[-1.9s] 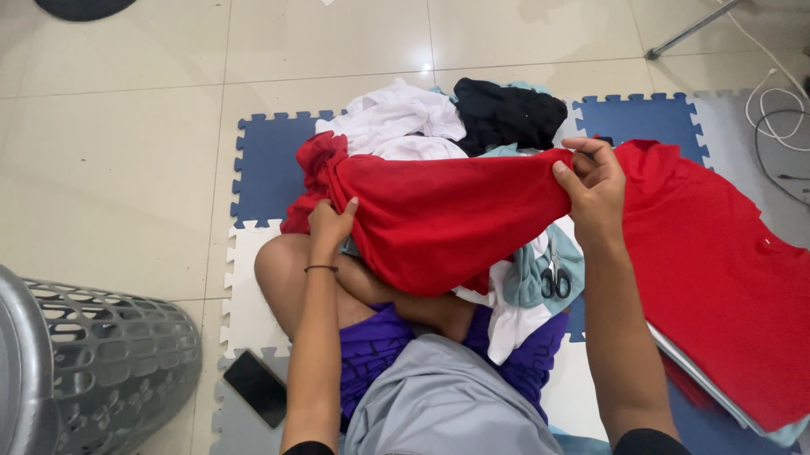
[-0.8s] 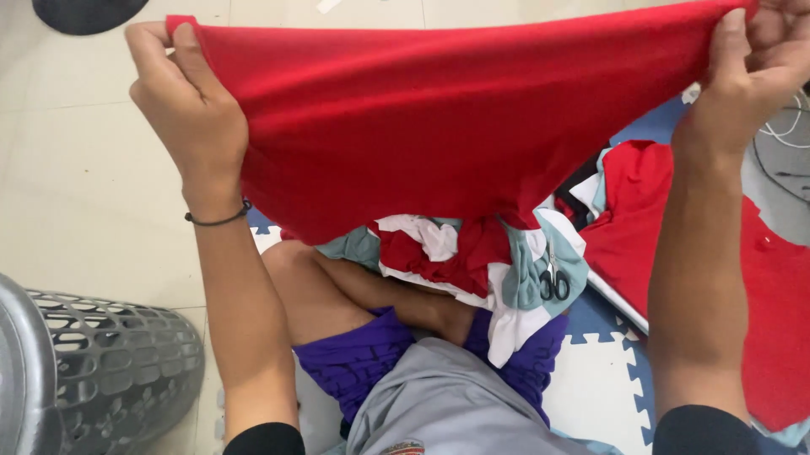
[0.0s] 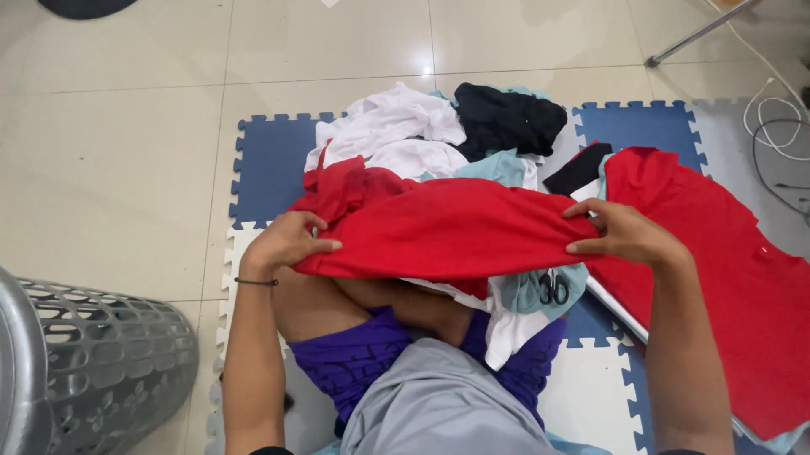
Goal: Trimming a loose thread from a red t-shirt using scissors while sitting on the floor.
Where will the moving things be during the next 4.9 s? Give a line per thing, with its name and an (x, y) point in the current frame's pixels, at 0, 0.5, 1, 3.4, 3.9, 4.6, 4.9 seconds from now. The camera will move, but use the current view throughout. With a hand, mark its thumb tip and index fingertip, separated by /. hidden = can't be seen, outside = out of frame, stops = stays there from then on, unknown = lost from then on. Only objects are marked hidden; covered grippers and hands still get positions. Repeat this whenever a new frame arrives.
red t-shirt: (437, 227) (438, 217) (426, 106) (471, 205) (454, 238) stops
left hand: (334, 246)/(317, 232) (287, 207)/(274, 239) (159, 11)/(194, 41) (211, 70)/(213, 61) (364, 190)/(367, 182) (380, 218)/(380, 215) (357, 205)/(358, 204)
right hand: (572, 251)/(572, 219) (618, 196)/(610, 204) (703, 7)/(685, 15) unknown

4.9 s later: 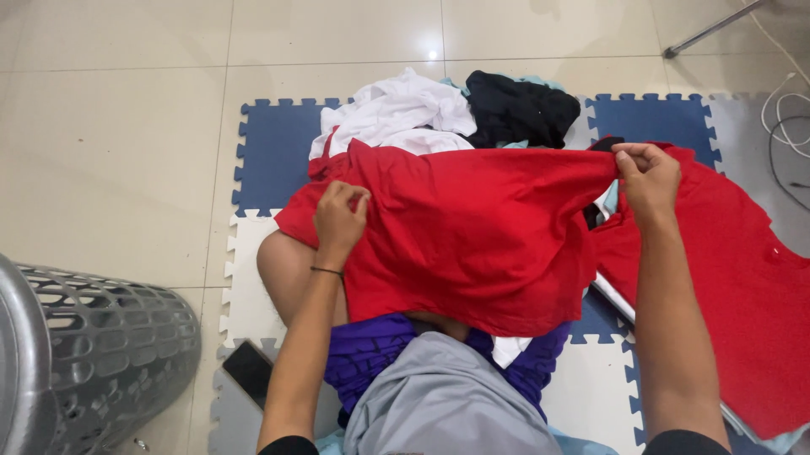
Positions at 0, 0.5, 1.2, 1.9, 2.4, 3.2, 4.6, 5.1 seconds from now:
red t-shirt: (458, 231) (465, 235) (460, 239) (459, 240) (480, 188) (436, 207) (453, 168) (446, 202)
left hand: (361, 197)/(362, 196) (139, 198)/(147, 209) (353, 159)/(335, 143) (359, 157)/(349, 149) (291, 71)/(287, 58) (287, 236)/(296, 221) (249, 173)/(252, 155) (291, 197)/(281, 184)
right hand: (621, 155)/(618, 147) (620, 152)/(618, 144) (610, 169)/(606, 160) (595, 191)/(606, 160) (724, 137)/(744, 113) (614, 276)/(613, 259) (672, 186)/(667, 191) (641, 216)/(636, 223)

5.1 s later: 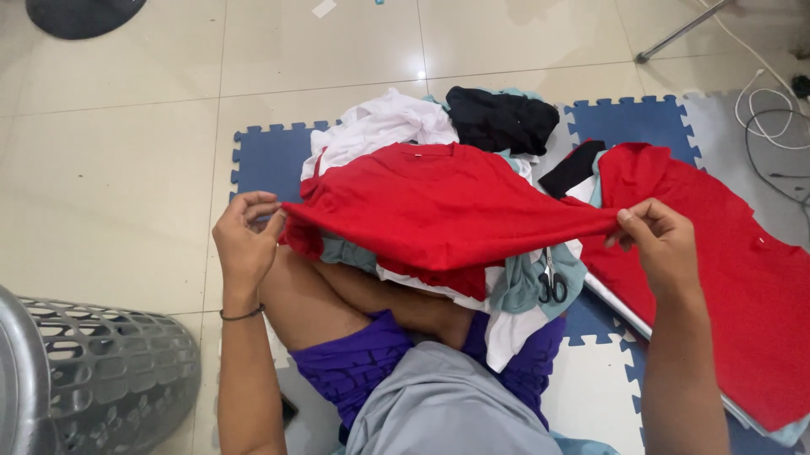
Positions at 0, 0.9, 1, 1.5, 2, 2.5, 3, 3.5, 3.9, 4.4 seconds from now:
red t-shirt: (433, 209) (429, 217) (430, 217) (441, 172) (425, 138) (444, 204) (449, 204) (438, 170) (445, 111) (426, 209)
left hand: (284, 213)/(273, 200) (358, 273)/(334, 276) (356, 280)/(339, 278) (248, 136)/(261, 148) (218, 70)/(221, 79) (269, 160)/(284, 155) (310, 235)/(308, 205) (265, 141)/(280, 119) (222, 102)/(245, 84) (286, 253)/(287, 239)
right hand: (623, 212)/(619, 218) (610, 211)/(606, 217) (609, 213)/(606, 218) (647, 155)/(636, 165) (728, 106)/(715, 120) (642, 186)/(651, 154) (639, 202)/(634, 181) (643, 159)/(638, 151) (701, 143)/(707, 131) (600, 271)/(594, 258)

